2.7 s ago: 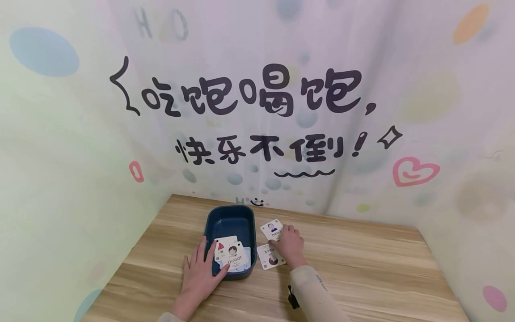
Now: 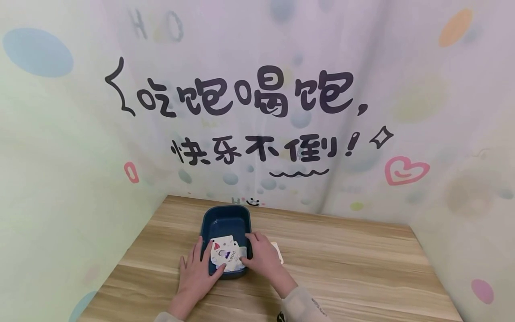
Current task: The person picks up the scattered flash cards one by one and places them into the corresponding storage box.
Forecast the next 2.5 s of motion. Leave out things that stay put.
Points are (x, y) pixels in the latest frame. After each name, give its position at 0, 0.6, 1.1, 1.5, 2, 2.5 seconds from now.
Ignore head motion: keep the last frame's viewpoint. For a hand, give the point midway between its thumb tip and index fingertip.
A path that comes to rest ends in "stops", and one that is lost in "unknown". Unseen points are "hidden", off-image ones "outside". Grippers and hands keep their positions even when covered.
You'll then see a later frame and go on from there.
white flash card with a dark-haired face: (270, 256) (270, 256) (268, 255) (268, 255) (269, 253) (270, 245)
right hand: (243, 246) (254, 244) (264, 249) (267, 256) (268, 255) (270, 246)

